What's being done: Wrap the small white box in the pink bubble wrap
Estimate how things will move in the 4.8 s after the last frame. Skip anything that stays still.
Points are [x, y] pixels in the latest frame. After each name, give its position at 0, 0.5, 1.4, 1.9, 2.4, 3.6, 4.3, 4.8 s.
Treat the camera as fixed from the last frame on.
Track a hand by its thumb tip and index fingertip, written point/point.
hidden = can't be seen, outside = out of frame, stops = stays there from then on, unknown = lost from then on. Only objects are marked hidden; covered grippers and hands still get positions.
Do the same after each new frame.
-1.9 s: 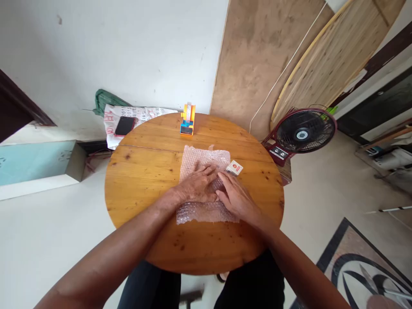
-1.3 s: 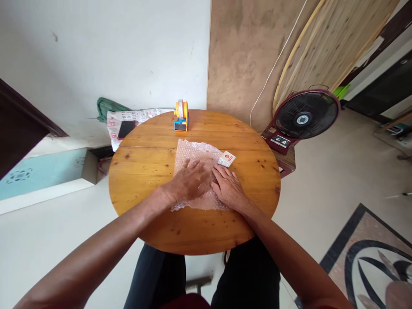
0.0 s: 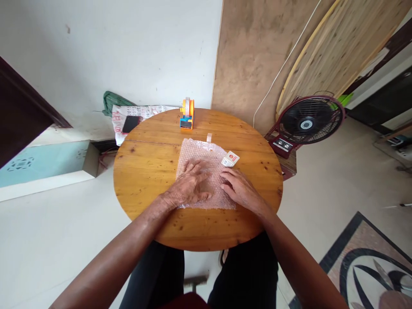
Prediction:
small white box with red logo: [230, 159] [230, 159] [177, 201] [209, 175] [213, 171] [207, 175] stops
left hand: [211, 196]/[212, 174] [211, 206]/[216, 183] unknown
right hand: [223, 184]/[218, 177] [234, 163]/[237, 152] [181, 206]/[176, 188] [212, 175]/[209, 168] [216, 175]/[215, 166] [209, 182]/[209, 166] stops

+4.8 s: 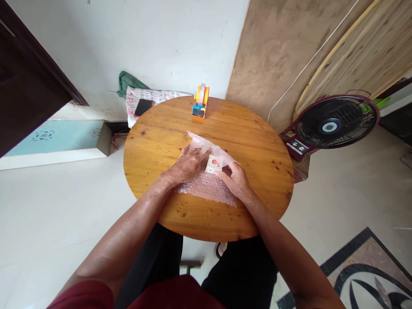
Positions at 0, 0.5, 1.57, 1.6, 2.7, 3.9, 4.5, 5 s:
pink bubble wrap sheet: [207, 172] [207, 172] [207, 172] [207, 172] [207, 172] [218, 170] [225, 161] [222, 158]
left hand: [201, 164]/[210, 152] [200, 163]/[213, 153] [207, 171]/[219, 156] [207, 170]/[219, 156] [209, 170]/[217, 158] [201, 192]/[208, 177] [214, 165]/[211, 163] [219, 163]/[213, 160]
right hand: [217, 172]/[217, 160] [217, 172]/[217, 159] [222, 169]/[221, 154] [223, 167]/[221, 154] [232, 159]/[231, 146] [236, 157]/[227, 152] [243, 161]/[233, 153] [231, 161]/[227, 159]

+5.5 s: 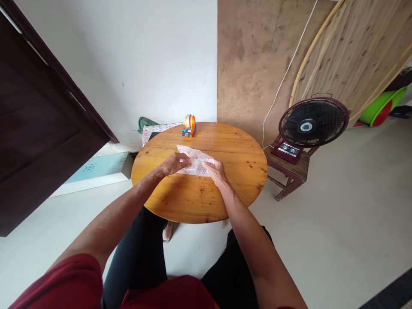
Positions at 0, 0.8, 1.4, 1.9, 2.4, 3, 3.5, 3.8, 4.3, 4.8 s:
left hand: [193, 164]/[190, 165] [192, 165]/[188, 166] [191, 165]/[188, 165] [191, 164]/[189, 164] [192, 164]/[189, 164] [191, 164]/[189, 164] [184, 166]/[179, 166] [184, 167]/[176, 166] [185, 169]/[176, 169] [188, 162]/[185, 166]
right hand: [202, 163]/[202, 163] [204, 161]/[205, 164] [205, 162]/[207, 163] [203, 165]/[201, 160] [196, 168]/[192, 163] [194, 171]/[191, 167] stops

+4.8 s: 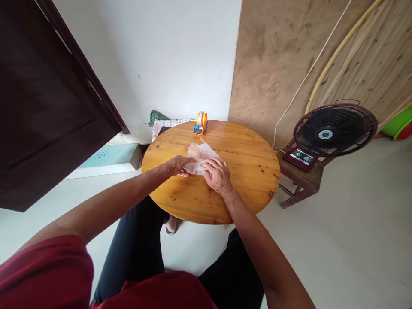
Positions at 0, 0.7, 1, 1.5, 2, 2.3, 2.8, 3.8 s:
left hand: [199, 160]/[195, 164] [199, 161]/[198, 162] [200, 158]/[198, 160] [200, 160]/[198, 159] [197, 158]/[193, 158] [200, 159]/[195, 159] [198, 165]/[202, 163] [201, 168]/[207, 164]
right hand: [204, 171]/[201, 166] [203, 172]/[201, 166] [203, 172]/[200, 166] [203, 172]/[200, 166] [204, 172]/[201, 166] [205, 173]/[201, 167] [204, 173]/[204, 164] [215, 165]/[213, 164]

